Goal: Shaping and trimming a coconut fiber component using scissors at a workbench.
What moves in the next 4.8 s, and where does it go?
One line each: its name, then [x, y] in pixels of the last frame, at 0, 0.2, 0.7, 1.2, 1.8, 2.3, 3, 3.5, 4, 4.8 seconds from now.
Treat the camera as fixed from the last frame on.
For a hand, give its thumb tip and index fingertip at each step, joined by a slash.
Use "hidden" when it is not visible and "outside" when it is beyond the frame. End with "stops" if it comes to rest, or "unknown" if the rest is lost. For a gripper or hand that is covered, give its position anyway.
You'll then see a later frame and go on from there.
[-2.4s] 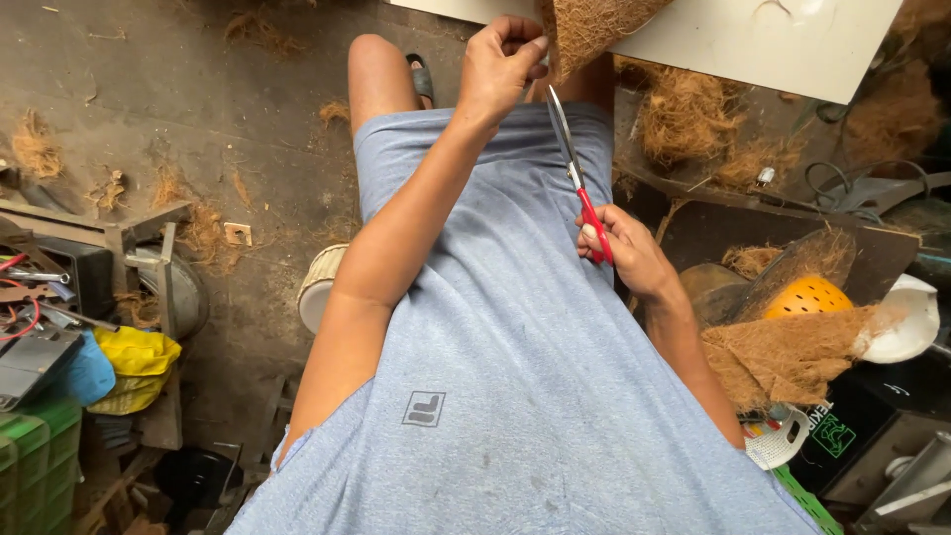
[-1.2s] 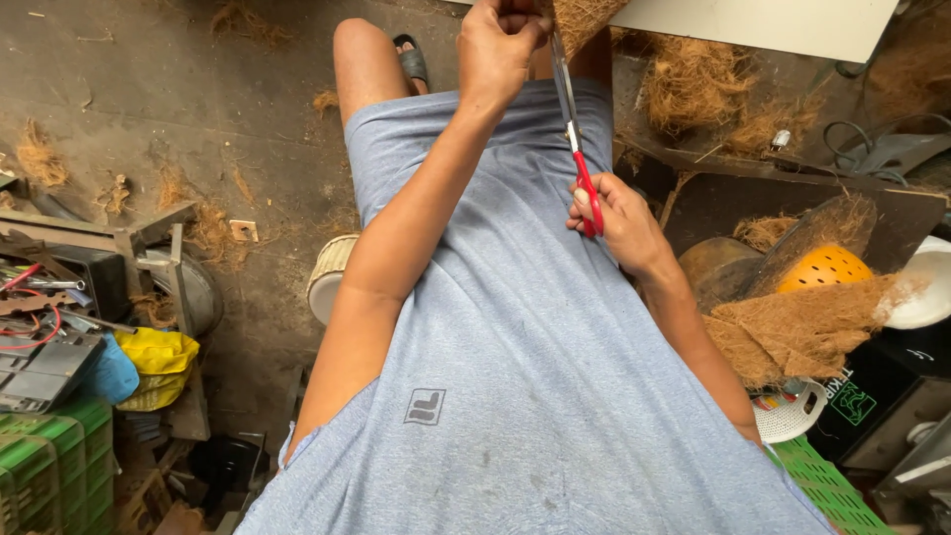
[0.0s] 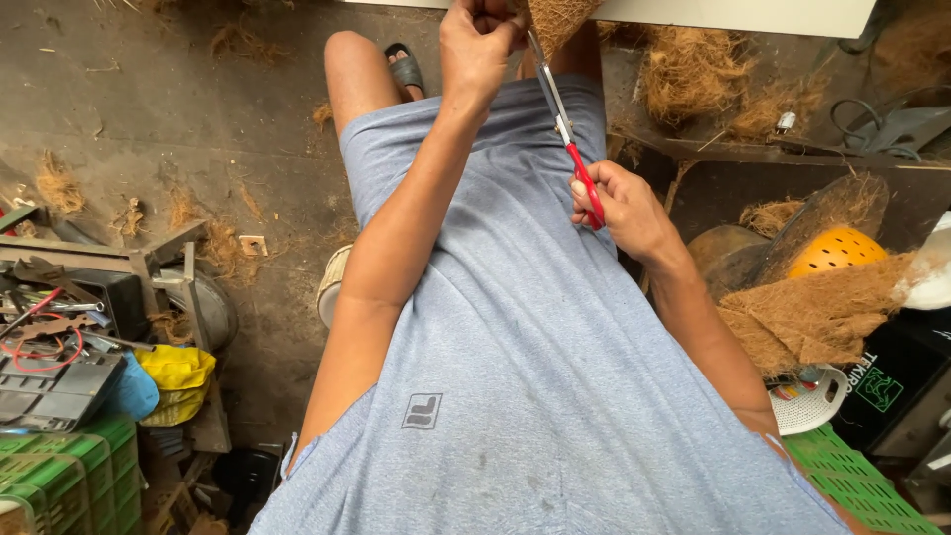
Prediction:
red-handled scissors: [565, 134] [565, 132] [566, 134] [570, 138] [577, 135] [579, 137] [571, 139] [571, 133] [576, 134] [590, 165]
brown coconut fiber pot: [559, 18] [559, 18] [558, 19] [565, 15] [581, 2] [582, 1] [581, 10] [576, 13] stops
left hand: [522, 19]/[509, 11] [511, 18]/[508, 12] [485, 12]/[474, 12] outside/[517, 17] outside/[458, 36] outside/[527, 30] [521, 20]/[527, 32] outside/[495, 50] [440, 2]/[411, 33] [471, 21]/[460, 14]
right hand: [571, 183]/[576, 195] [573, 184]/[577, 194] [573, 187]/[575, 192] [582, 194]/[578, 195] [586, 193]/[584, 191] [588, 193]/[587, 190] [585, 191]/[577, 191] [585, 184]/[580, 185] [593, 187]/[585, 187] [618, 225]/[601, 215]

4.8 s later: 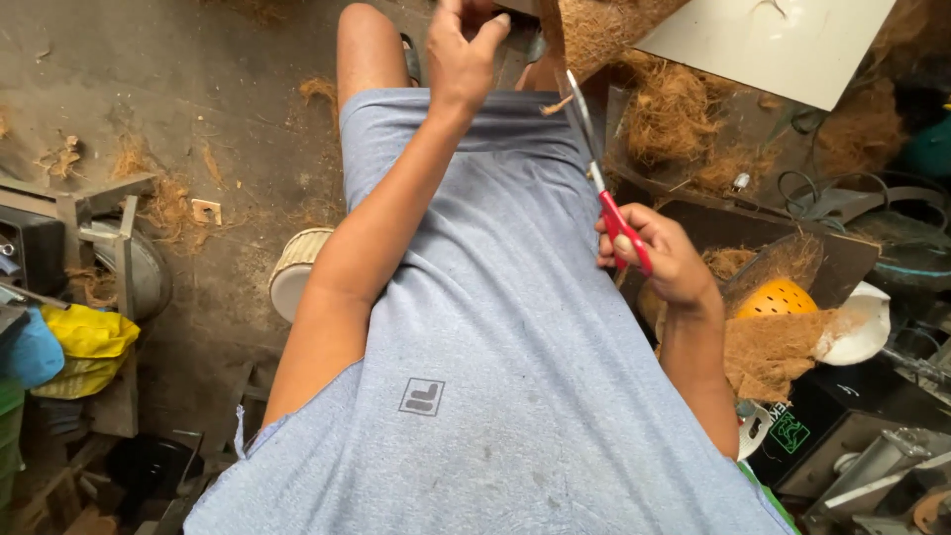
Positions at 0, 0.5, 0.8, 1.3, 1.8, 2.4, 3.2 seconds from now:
red-handled scissors: [597, 178] [568, 149] [566, 142] [568, 143] [569, 141] [581, 151] [572, 147]
brown coconut fiber pot: [606, 28] [603, 38] [599, 39] [600, 39] [599, 39] [609, 43] [597, 52]
left hand: [506, 19]/[497, 10] [551, 22]/[543, 35] [545, 27]/[537, 36] [532, 25]/[539, 31] [523, 20]/[538, 31] [550, 22]/[543, 40] [535, 34]/[533, 44]
right hand: [616, 240]/[598, 229] [573, 199]/[565, 198] [571, 193]/[565, 192] [572, 192]/[566, 193] [573, 194]/[568, 193] [585, 207]/[582, 203] [577, 200]/[575, 197]

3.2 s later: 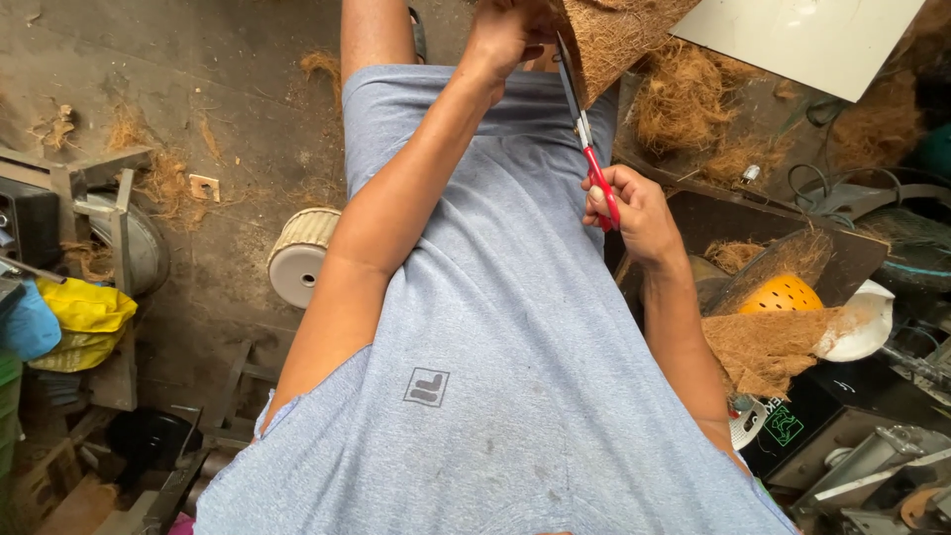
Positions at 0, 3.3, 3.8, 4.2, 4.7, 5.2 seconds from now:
red-handled scissors: [584, 134] [579, 104] [580, 103] [583, 106] [580, 149] [793, 32]
left hand: [550, 11]/[547, 23] [334, 11]/[308, 22] unknown
right hand: [587, 190]/[585, 186] [584, 156]/[581, 154] [585, 156]/[584, 153] [586, 160]/[587, 156] [597, 206]/[599, 197] [751, 90]/[749, 91]

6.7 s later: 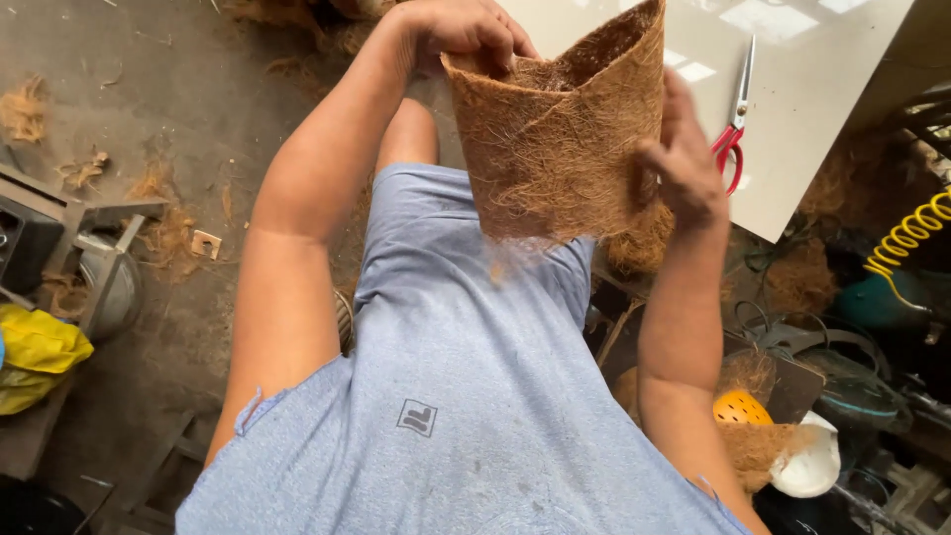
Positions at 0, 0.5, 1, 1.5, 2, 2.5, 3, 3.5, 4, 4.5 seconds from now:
red-handled scissors: [739, 119] [739, 119] [739, 119] [739, 119] [746, 129] [747, 125] [738, 120] [729, 75] [726, 77] [725, 83]
brown coconut fiber pot: [559, 137] [572, 112] [573, 117] [568, 116] [571, 78] [624, 45] [656, 40] [663, 51] [651, 59] [648, 64]
left hand: [510, 64]/[535, 66] [517, 128]/[498, 28] [517, 125]/[502, 45] [514, 126]/[499, 48] [556, 121]/[492, 36] [587, 105]/[550, 27] [605, 91]/[590, 21] [622, 89]/[605, 35] [605, 88]/[613, 53] [598, 91]/[613, 57]
right hand: [627, 141]/[651, 58] [626, 141]/[635, 96] [627, 147]/[631, 101] [623, 142]/[627, 99] [716, 158]/[742, 153] [708, 151]/[729, 161] [707, 172]/[699, 164] [668, 129]/[688, 126] stops

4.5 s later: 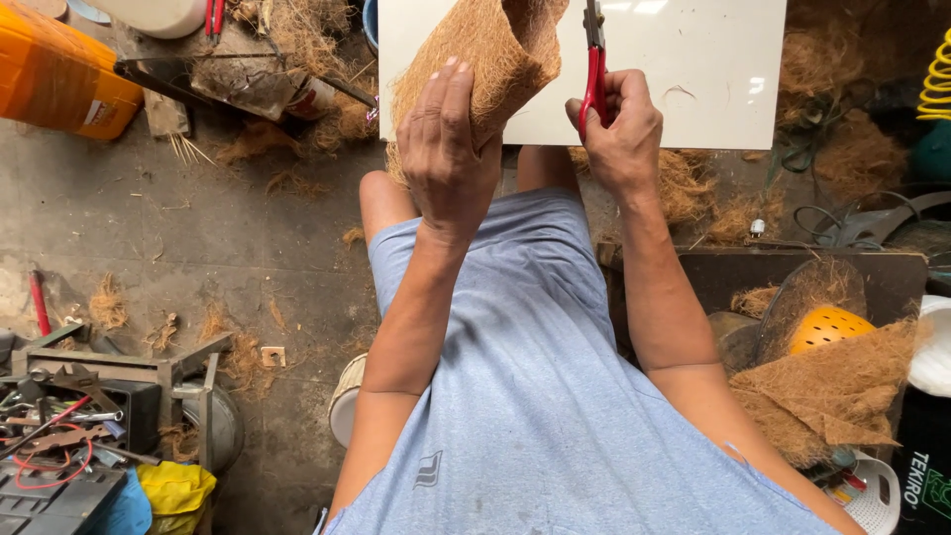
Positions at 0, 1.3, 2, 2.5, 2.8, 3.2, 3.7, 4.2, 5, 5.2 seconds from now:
red-handled scissors: [594, 39] [674, 49] [682, 54] [648, 92] [639, 109] [635, 113] [622, 120] [622, 127] [627, 137] [627, 138]
brown coconut fiber pot: [481, 71] [466, 79] [465, 84] [461, 142] [468, 152] [473, 154] [480, 164] [480, 172] [485, 176] [485, 178]
left hand: [483, 101]/[468, 73] [436, 119]/[400, 43] [434, 127]/[393, 46] [415, 148]/[416, 73] [416, 150]/[420, 89] [426, 153]/[430, 84] [444, 165]/[446, 101] [434, 169]/[444, 113] [446, 175]/[458, 114] [448, 176]/[459, 116]
right hand: [575, 100]/[596, 90] [682, 112]/[708, 52] [686, 110]/[707, 68] [699, 142]/[685, 104] [692, 154]/[673, 121] [685, 157]/[676, 129] [668, 159]/[659, 136] [675, 158]/[658, 139] [680, 165]/[665, 144] [679, 168]/[665, 147]

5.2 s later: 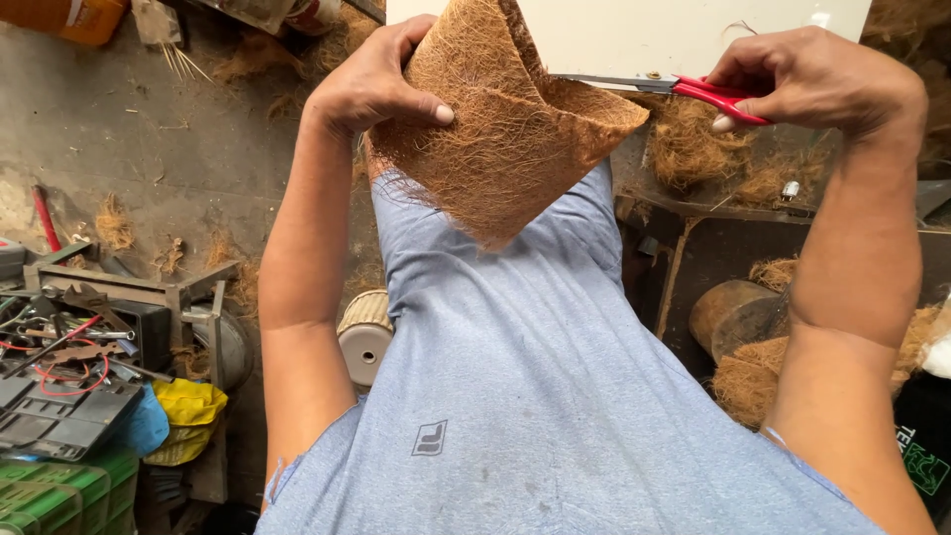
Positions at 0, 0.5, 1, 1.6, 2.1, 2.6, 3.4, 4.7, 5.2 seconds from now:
red-handled scissors: [666, 86] [664, 89] [660, 88] [659, 95] [656, 89] [724, 2] [597, 124] [593, 126] [584, 125]
brown coconut fiber pot: [496, 126] [497, 126] [496, 128] [499, 129] [500, 120] [493, 69] [479, 58] [479, 71] [479, 68]
left hand: [454, 121]/[470, 46] [453, 124]/[468, 52] [453, 127]/[471, 51] [456, 130]/[472, 55] [454, 125]/[468, 51] [442, 122]/[414, 30] [506, 118]/[522, 102] stops
right hand: [721, 126]/[709, 99] [715, 135]/[713, 105] [709, 134]/[707, 104] [707, 140]/[706, 108] [706, 130]/[703, 103] [718, 80]/[725, 58] [593, 182]/[603, 168] [590, 183]/[604, 164] [587, 177]/[593, 169]

